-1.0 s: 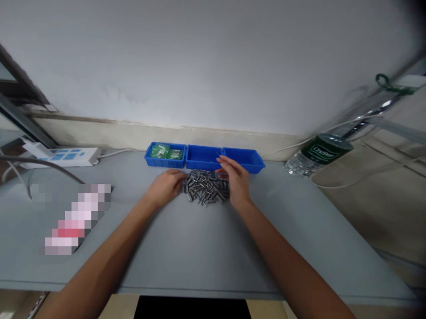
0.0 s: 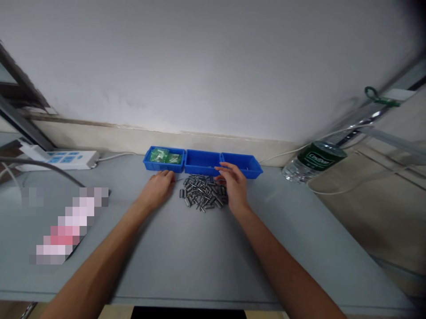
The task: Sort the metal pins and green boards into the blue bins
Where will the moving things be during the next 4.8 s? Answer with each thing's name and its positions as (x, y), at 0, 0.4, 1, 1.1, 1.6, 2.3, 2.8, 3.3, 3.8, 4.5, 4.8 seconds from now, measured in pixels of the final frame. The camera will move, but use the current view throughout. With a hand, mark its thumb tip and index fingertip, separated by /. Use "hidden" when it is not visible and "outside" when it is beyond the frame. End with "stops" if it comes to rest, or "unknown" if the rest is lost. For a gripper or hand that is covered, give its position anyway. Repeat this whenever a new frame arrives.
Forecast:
thin metal pin: hidden (195, 180) (222, 158) (235, 161) (246, 168) hidden hidden hidden hidden hidden hidden
thin metal pin: hidden hidden hidden hidden (185, 179) (195, 178) (224, 166) (246, 170) hidden hidden hidden
thick metal pin: hidden hidden hidden hidden hidden hidden hidden (185, 179) (196, 178) (202, 161) (202, 161)
left hand: (173, 181)/(175, 184) (189, 181)/(191, 181) (186, 182)/(191, 183) (185, 182)/(189, 183) (184, 181)/(185, 183) (190, 181)/(193, 180) (185, 184)/(187, 184) (185, 182)/(188, 179) (190, 187)/(191, 182) (179, 189)/(187, 185) (189, 182)/(188, 177)
right hand: (220, 169)/(219, 164) (198, 183)/(197, 178) (219, 170)/(217, 165) (225, 169)/(225, 161) (216, 172)/(214, 169) (204, 178)/(201, 177) (224, 169)/(223, 161) (208, 175)/(208, 170) (200, 178)/(198, 173) stops

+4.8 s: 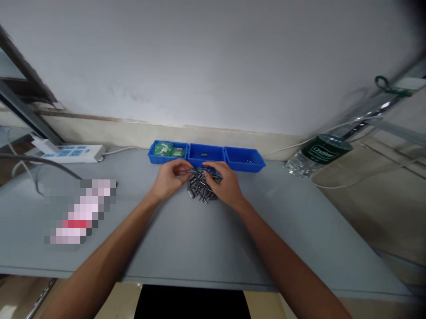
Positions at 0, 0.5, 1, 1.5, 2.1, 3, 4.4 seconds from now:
thick metal pin: (190, 171) (197, 172) (213, 158) hidden hidden hidden hidden
left hand: (192, 174)/(191, 169) (197, 177)/(193, 172) (185, 181)/(195, 179) (184, 181)/(192, 181) (182, 179)/(187, 180) (187, 181)/(201, 173) (159, 172)/(152, 176)
right hand: (206, 172)/(201, 165) (199, 174)/(198, 170) (213, 168)/(212, 155) (213, 168)/(209, 161) (213, 167)/(208, 163) (214, 169)/(210, 155) (207, 167)/(207, 153)

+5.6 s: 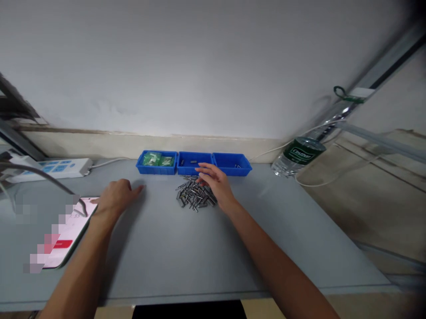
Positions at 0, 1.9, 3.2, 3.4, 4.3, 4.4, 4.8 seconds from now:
thick metal pin: hidden hidden hidden (178, 185) (184, 179) (188, 178) (190, 178)
left hand: (142, 186)/(131, 194) (137, 192)/(123, 203) (176, 185)/(179, 184) (177, 188)/(180, 189) (183, 182)/(182, 180) (186, 181)/(183, 179) (189, 182)/(186, 181)
right hand: (199, 174)/(199, 166) (199, 173)/(199, 167) (200, 173)/(200, 167) (200, 173)/(200, 167) (197, 177)/(196, 172) (194, 179)/(193, 174) (192, 182)/(190, 176)

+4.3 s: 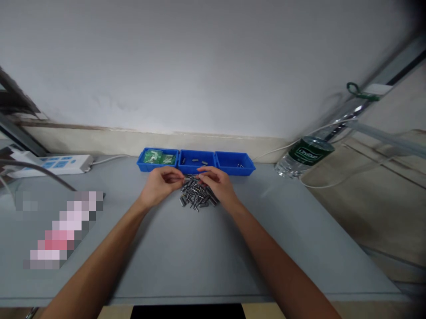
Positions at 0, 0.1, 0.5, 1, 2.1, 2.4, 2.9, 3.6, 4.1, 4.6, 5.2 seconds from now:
thick metal pin: (185, 178) (189, 177) (191, 177) (206, 165) hidden hidden hidden hidden hidden hidden hidden
thick metal pin: hidden hidden hidden hidden (184, 179) (192, 178) (203, 164) hidden hidden hidden hidden
thick metal pin: hidden hidden hidden hidden hidden hidden hidden hidden hidden (182, 195) (189, 178)
left hand: (184, 181)/(183, 178) (187, 180)/(184, 178) (191, 181)/(187, 180) (181, 187)/(185, 188) (185, 183)/(180, 182) (192, 182)/(187, 178) (185, 186)/(185, 184) (179, 194)/(185, 194) (181, 197)/(184, 197) (176, 202)/(182, 199) (188, 182)/(183, 179)
right hand: (198, 176)/(197, 171) (196, 178)/(195, 173) (194, 181)/(192, 175) (208, 170)/(201, 162) (200, 179)/(193, 175) (191, 184)/(187, 176) (201, 171)/(198, 160) (205, 173)/(201, 166) (204, 173)/(200, 168) (203, 174)/(198, 169) (195, 179)/(193, 175)

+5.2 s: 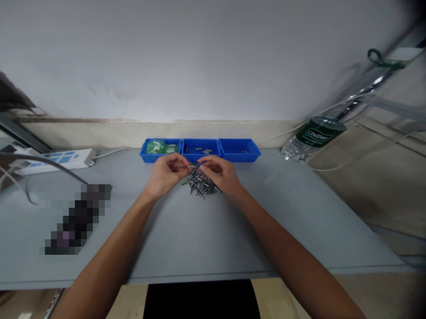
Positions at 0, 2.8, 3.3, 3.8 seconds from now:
thick metal pin: (194, 166) (209, 151) stops
right hand: (200, 167)/(198, 163) (184, 256)/(176, 255) stops

